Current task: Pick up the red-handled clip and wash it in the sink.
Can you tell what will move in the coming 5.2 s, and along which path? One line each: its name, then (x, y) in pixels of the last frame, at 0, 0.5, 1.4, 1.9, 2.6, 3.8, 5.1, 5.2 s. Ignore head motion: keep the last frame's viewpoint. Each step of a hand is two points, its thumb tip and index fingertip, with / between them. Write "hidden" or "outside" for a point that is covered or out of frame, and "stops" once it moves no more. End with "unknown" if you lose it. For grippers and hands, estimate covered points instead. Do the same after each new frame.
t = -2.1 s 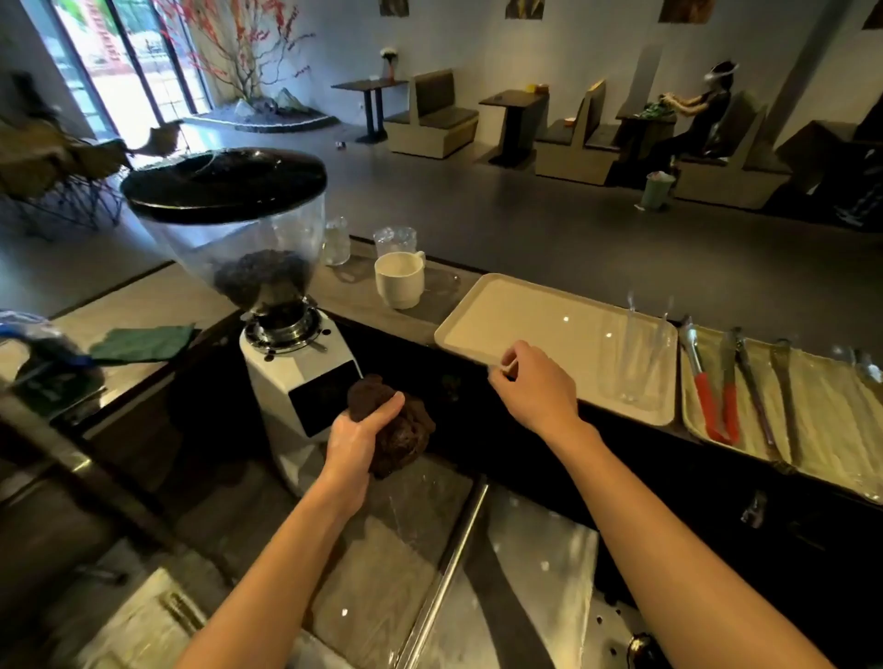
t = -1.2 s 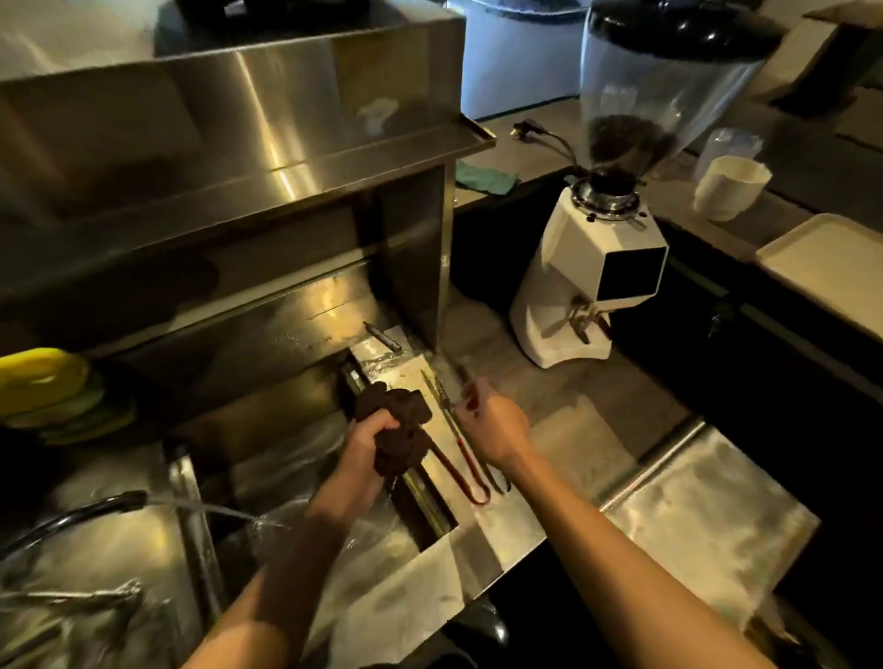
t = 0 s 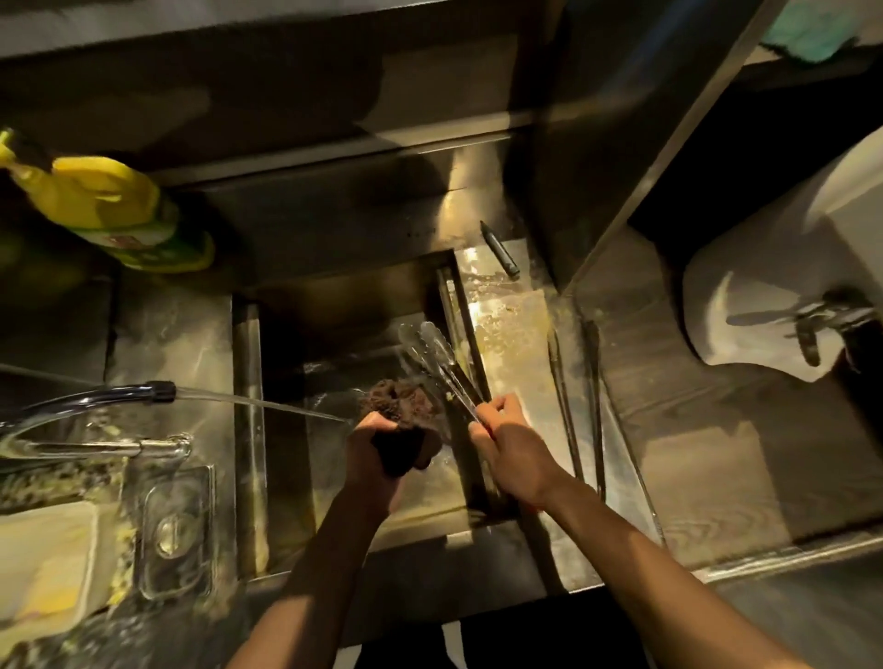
dark brown rag: (400, 423) (306, 414) (274, 400) (292, 384) (320, 394) (283, 401) (306, 415) (303, 411)
red-handled tongs: (472, 404) (379, 427) (376, 425) (343, 437) (326, 414) (357, 426) (392, 355) (405, 352)
left hand: (400, 427)/(412, 420) (312, 393)/(322, 395) (291, 392)/(286, 407) (262, 369)/(290, 375) (312, 383)/(328, 386) (284, 375)/(303, 381) (324, 386)/(322, 385) (321, 379)/(316, 372)
right hand: (471, 424)/(470, 431) (352, 441)/(365, 464) (350, 437)/(384, 452) (319, 448)/(347, 474) (300, 412)/(333, 442) (328, 429)/(363, 455) (367, 398)/(368, 405) (375, 395)/(375, 407)

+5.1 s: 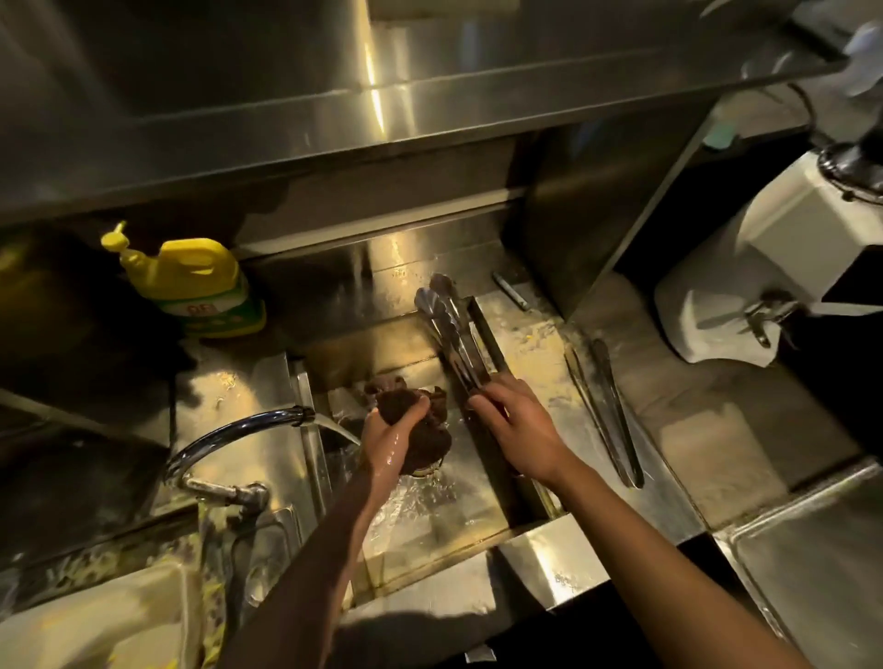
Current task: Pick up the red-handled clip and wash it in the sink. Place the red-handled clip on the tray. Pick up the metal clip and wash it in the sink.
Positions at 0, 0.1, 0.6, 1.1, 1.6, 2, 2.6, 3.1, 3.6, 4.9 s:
dark brown rag: (414, 425) (423, 415) (604, 366) outside outside outside outside outside (768, 390) (499, 460)
red-handled tongs: (473, 370) (492, 362) (723, 323) outside outside outside outside outside outside hidden
perforated steel tongs: (604, 411) (604, 411) (604, 411) (604, 411) (604, 411) (604, 411) (604, 411) (604, 411) (604, 411) (546, 405)
left hand: (428, 398)/(422, 400) (437, 387)/(429, 383) (635, 350)/(616, 330) outside outside outside outside outside (783, 392)/(777, 388) (503, 456)/(514, 434)
right hand: (473, 398)/(468, 407) (488, 390)/(482, 404) (719, 344)/(689, 352) outside outside outside outside outside (846, 365)/(838, 371) (556, 426)/(549, 437)

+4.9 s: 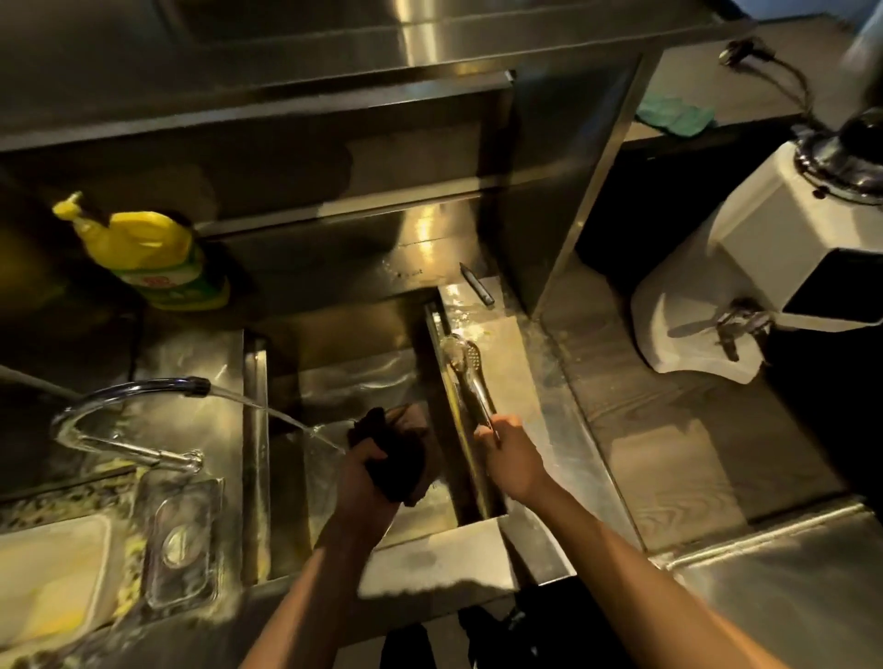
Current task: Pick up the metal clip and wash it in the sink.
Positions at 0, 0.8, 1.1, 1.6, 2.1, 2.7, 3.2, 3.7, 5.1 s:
dark brown rag: (393, 452) (256, 431) (282, 423) (268, 419) (259, 432) (244, 429) (263, 423) (258, 425) (272, 409)
perforated steel tongs: (481, 403) (283, 424) (293, 430) (285, 415) (286, 428) (287, 402) (264, 428) (257, 415) (279, 419)
left hand: (396, 448)/(416, 428) (264, 394)/(278, 414) (297, 424)/(308, 419) (278, 392)/(283, 404) (264, 397)/(262, 407) (240, 404)/(250, 404) (269, 423)/(272, 417) (262, 416)/(272, 407) (265, 381)/(281, 394)
right hand: (483, 425)/(478, 436) (314, 444)/(339, 473) (324, 443)/(347, 469) (319, 432)/(344, 453) (330, 450)/(362, 470) (345, 424)/(369, 450) (299, 452)/(329, 487) (301, 437)/(327, 460) (315, 441)/(342, 466)

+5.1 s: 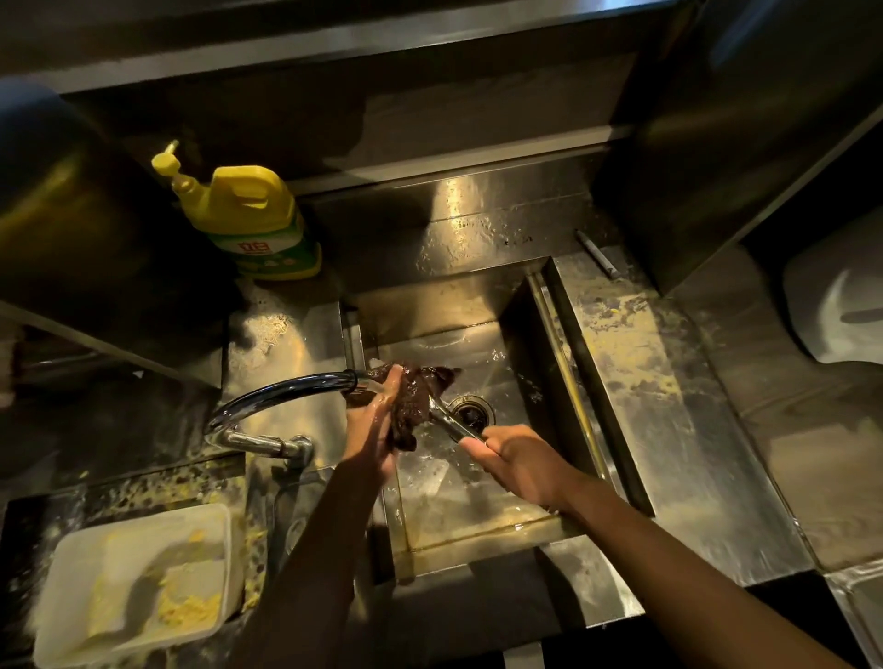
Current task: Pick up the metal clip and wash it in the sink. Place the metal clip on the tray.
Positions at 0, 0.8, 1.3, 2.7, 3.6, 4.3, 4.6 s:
dark brown rag: (406, 400) (395, 422) (434, 430) (809, 362) outside outside outside
perforated steel tongs: (454, 423) (488, 406) (460, 390) (880, 313) outside outside outside
left hand: (401, 369)/(409, 381) (403, 403)/(401, 410) (443, 410)/(441, 408) (872, 369)/(812, 336) outside outside outside
right hand: (462, 439)/(489, 466) (491, 430)/(504, 446) (472, 417)/(473, 427) outside outside outside outside

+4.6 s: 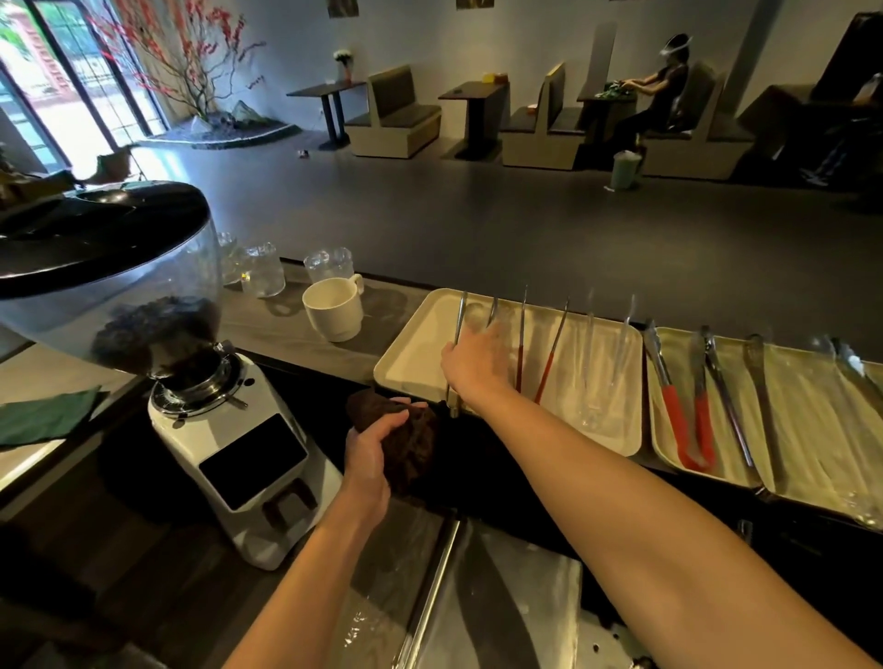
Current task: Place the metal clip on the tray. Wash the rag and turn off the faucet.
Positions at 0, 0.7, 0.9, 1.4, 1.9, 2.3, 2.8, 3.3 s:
dark brown rag: (396, 437) (331, 499) (257, 568) outside outside outside outside outside
left hand: (408, 414)/(416, 403) (342, 478)/(349, 460) (261, 546)/(270, 526) outside outside outside unknown
right hand: (456, 341)/(473, 324) (375, 398)/(390, 402) (293, 482)/(305, 484) outside outside unknown

